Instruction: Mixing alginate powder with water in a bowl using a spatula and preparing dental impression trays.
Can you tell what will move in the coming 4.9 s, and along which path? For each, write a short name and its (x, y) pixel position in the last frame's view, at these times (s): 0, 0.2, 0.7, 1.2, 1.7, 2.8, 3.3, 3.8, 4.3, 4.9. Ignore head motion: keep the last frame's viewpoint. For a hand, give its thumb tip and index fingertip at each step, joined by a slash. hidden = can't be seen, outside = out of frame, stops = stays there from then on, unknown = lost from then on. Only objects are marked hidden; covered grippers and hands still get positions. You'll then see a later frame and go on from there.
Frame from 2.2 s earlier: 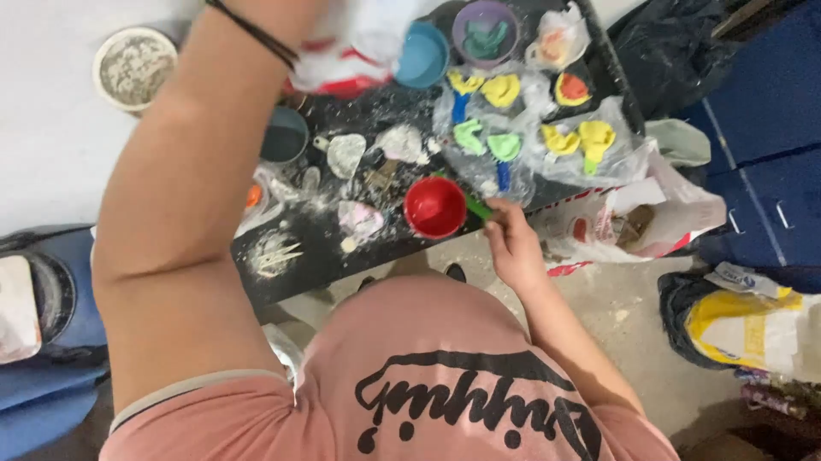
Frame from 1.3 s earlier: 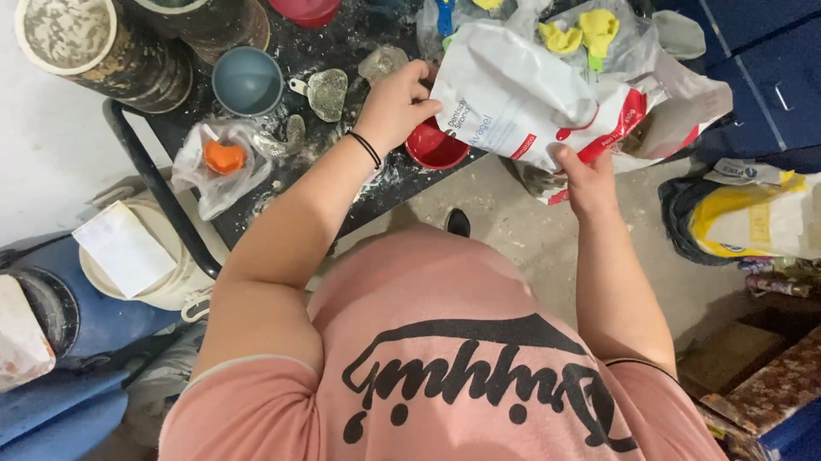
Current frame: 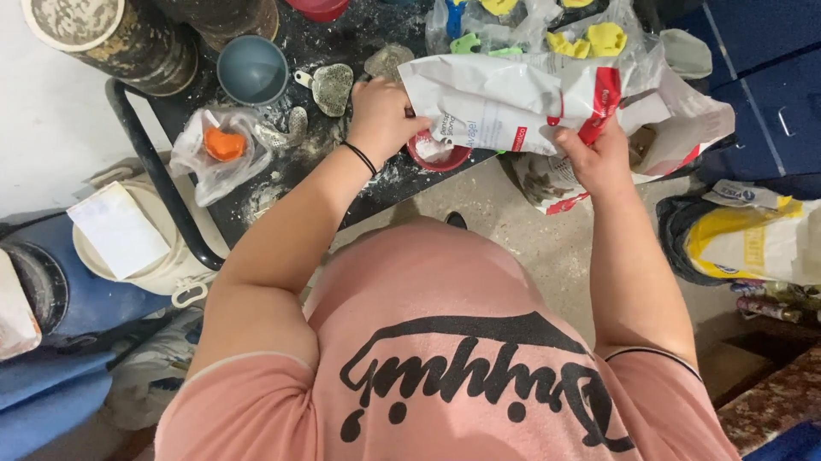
white and red alginate powder bag: (507, 102) (509, 98) (511, 96) (512, 93) (521, 92) outside outside hidden hidden outside
small red mixing bowl: (439, 146) (439, 146) (439, 146) (439, 146) (439, 146) (439, 146) (439, 146) (439, 146) (433, 140) (305, 194)
left hand: (436, 119)/(417, 120) (433, 119)/(422, 114) (436, 116)/(417, 116) (437, 111)/(427, 102) (438, 109)/(418, 111) outside outside outside (386, 134)/(380, 117) (277, 206)/(301, 176)
right hand: (561, 128)/(575, 104) (559, 125)/(574, 100) (567, 120)/(582, 91) (568, 117)/(580, 96) (568, 119)/(574, 105) (589, 170)/(561, 161) (667, 228)/(640, 222) (517, 147)/(508, 141) (470, 123)/(457, 136) (369, 34)/(365, 2)

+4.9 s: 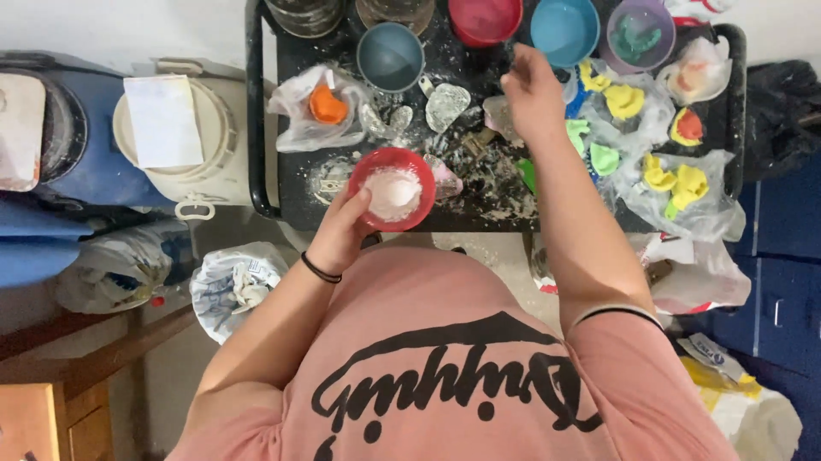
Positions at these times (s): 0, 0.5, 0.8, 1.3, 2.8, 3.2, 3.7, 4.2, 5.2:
small red mixing bowl: (391, 190) (383, 181) (414, 160) (483, 168) (508, 178) (490, 177) (401, 187) (385, 185) (559, 196)
larger pinkish-red water bowl: (485, 15) (489, 10) (517, 40) (568, 141) (612, 158) (586, 104) (482, 21) (494, 19) (494, 19)
green spatula: (527, 174) (527, 174) (527, 174) (527, 174) (527, 174) (527, 174) (527, 174) (527, 174) (599, 203)
left hand: (369, 191)/(391, 170) (350, 187)/(370, 153) (383, 169)/(393, 140) (459, 170)/(468, 147) (485, 177)/(497, 153) (462, 171)/(473, 152) (375, 194)/(388, 161) (350, 191)/(362, 155) (538, 161)/(568, 165)
right hand: (507, 78)/(517, 50) (485, 50)/(493, 43) (519, 94)/(537, 84) (574, 194)/(594, 181) (615, 210)/(632, 203) (587, 154)/(610, 139) (475, 53)/(481, 55) (550, 164)/(554, 170) (623, 220)/(622, 228)

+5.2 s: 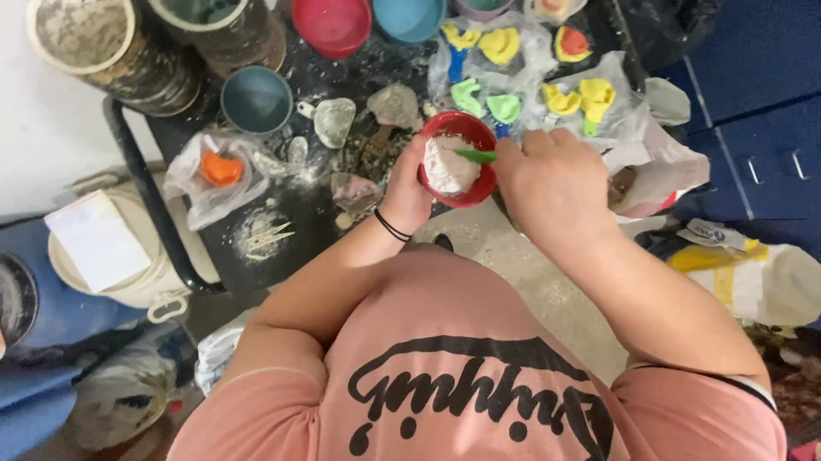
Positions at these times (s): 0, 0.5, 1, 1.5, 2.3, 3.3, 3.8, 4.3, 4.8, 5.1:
small red mixing bowl: (457, 159) (476, 156) (458, 162) (415, 154) (374, 157) (351, 144) (294, 181) (309, 175) (393, 152) (417, 157)
larger pinkish-red water bowl: (332, 20) (332, 20) (332, 20) (332, 20) (332, 20) (332, 20) (330, 12) (331, 33) (444, 102) (469, 111)
green spatula: (478, 155) (495, 171) (465, 146) (431, 150) (387, 162) (372, 151) (347, 175) (361, 173) (451, 166) (474, 175)
left hand: (420, 136)/(453, 127) (443, 127)/(474, 125) (425, 130)/(458, 130) (375, 126)/(410, 121) (331, 130)/(370, 126) (305, 138)/(327, 120) (245, 194)/(279, 159) (258, 179)/(297, 147) (354, 134)/(387, 120) (382, 140)/(410, 124)
right hand: (514, 159)/(516, 167) (521, 171)/(535, 178) (489, 152)/(506, 155) (460, 146)/(472, 152) (409, 137)/(427, 152) (389, 153)/(400, 136) (348, 50)/(348, 25) (365, 82)/(374, 64) (476, 148)/(485, 128) (495, 152)/(507, 139)

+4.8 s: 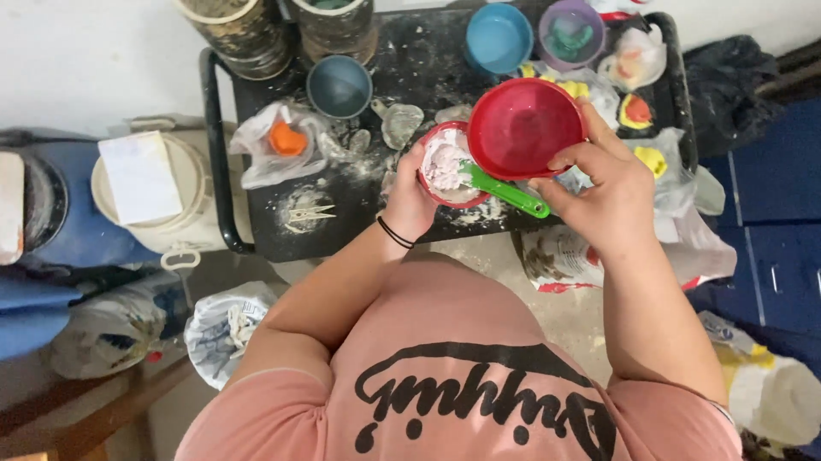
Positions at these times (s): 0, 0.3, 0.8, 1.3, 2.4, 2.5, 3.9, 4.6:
small red mixing bowl: (452, 165) (472, 175) (456, 178) (446, 176) (369, 185) (359, 187) (472, 169) (449, 161)
larger pinkish-red water bowl: (526, 129) (546, 143) (517, 148) (511, 140) (425, 32) (423, 29) stops
green spatula: (505, 191) (523, 205) (507, 206) (498, 204) (414, 203) (404, 205) (490, 155) (480, 178)
left hand: (423, 139)/(454, 135) (445, 151)/(472, 144) (431, 152)/(454, 140) (421, 153)/(442, 139) (328, 174)/(369, 156) (318, 175)/(354, 158) (451, 142)/(473, 131) (423, 136)/(444, 130)
right hand: (538, 179)/(553, 163) (554, 188)/(570, 178) (531, 187)/(543, 181) (529, 181)/(541, 175) (426, 66)/(429, 62) (418, 64)/(423, 59) (514, 149)/(524, 164) (495, 189)/(509, 195)

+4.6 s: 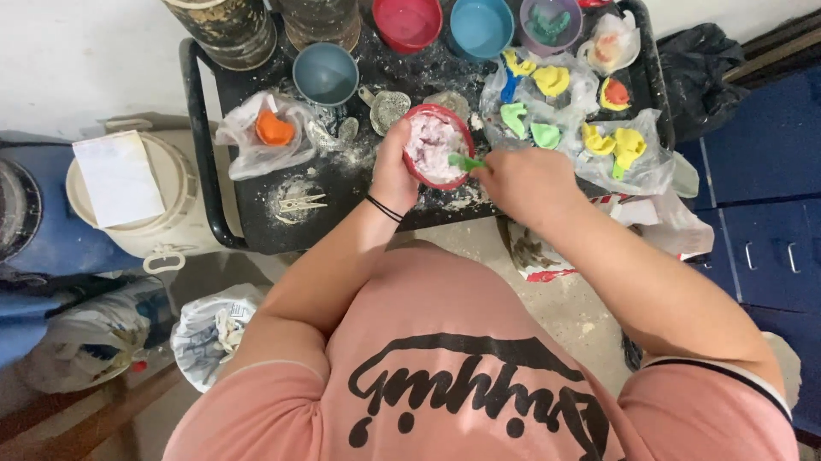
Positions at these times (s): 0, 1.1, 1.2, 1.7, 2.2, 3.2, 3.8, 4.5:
small red mixing bowl: (437, 147) (412, 118) (406, 124) (376, 136) (356, 139) (444, 151) (457, 149) (453, 147)
larger pinkish-red water bowl: (407, 19) (407, 19) (407, 19) (407, 19) outside (511, 117) (523, 119) (525, 95)
green spatula: (468, 163) (449, 136) (430, 149) (422, 158) (407, 157) (491, 189) stops
left hand: (411, 123)/(431, 117) (391, 107)/(394, 91) (384, 110)/(385, 93) (335, 125)/(361, 113) (319, 128)/(343, 113) (424, 122)/(442, 111) (440, 119)/(457, 108) (430, 123)/(446, 112)
right hand: (483, 172)/(498, 178) (450, 138)/(468, 158) (434, 147)/(456, 168) (427, 65)/(429, 38) (419, 48)/(425, 40) (520, 159)/(539, 151) (534, 160)/(548, 155) (533, 143)/(553, 131)

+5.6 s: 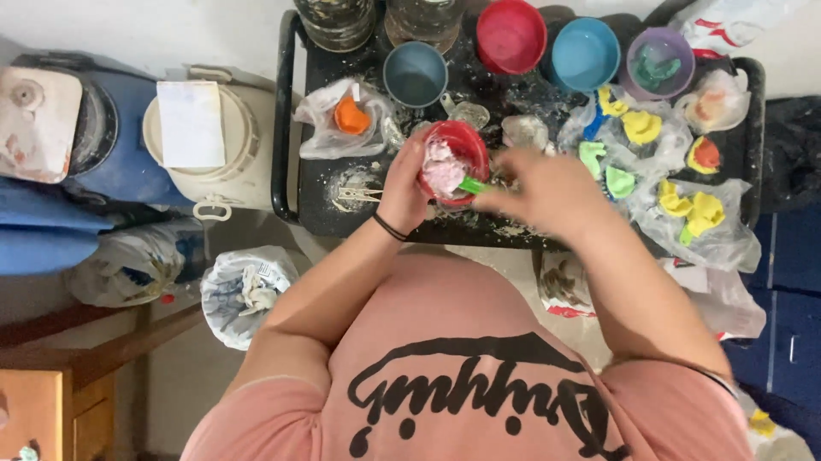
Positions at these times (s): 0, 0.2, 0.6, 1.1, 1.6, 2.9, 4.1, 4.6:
small red mixing bowl: (453, 163) (482, 165) (536, 192) (568, 193) (571, 210) (555, 180) (562, 178) (564, 177)
green spatula: (475, 187) (503, 190) (566, 194) (609, 188) (611, 183) (539, 218) (602, 182) (602, 195)
left hand: (423, 140)/(441, 124) (462, 143)/(475, 124) (531, 165)/(544, 151) (567, 169)/(581, 149) (586, 192)/(592, 176) (563, 164)/(556, 134) (561, 172)/(581, 137) (560, 161)/(552, 140)
right hand: (481, 190)/(503, 158) (527, 203)/(532, 200) (578, 208)/(591, 211) (616, 205)/(628, 207) (621, 194)/(640, 203) (534, 244)/(541, 218) (613, 194)/(616, 180) (611, 206)/(611, 188)

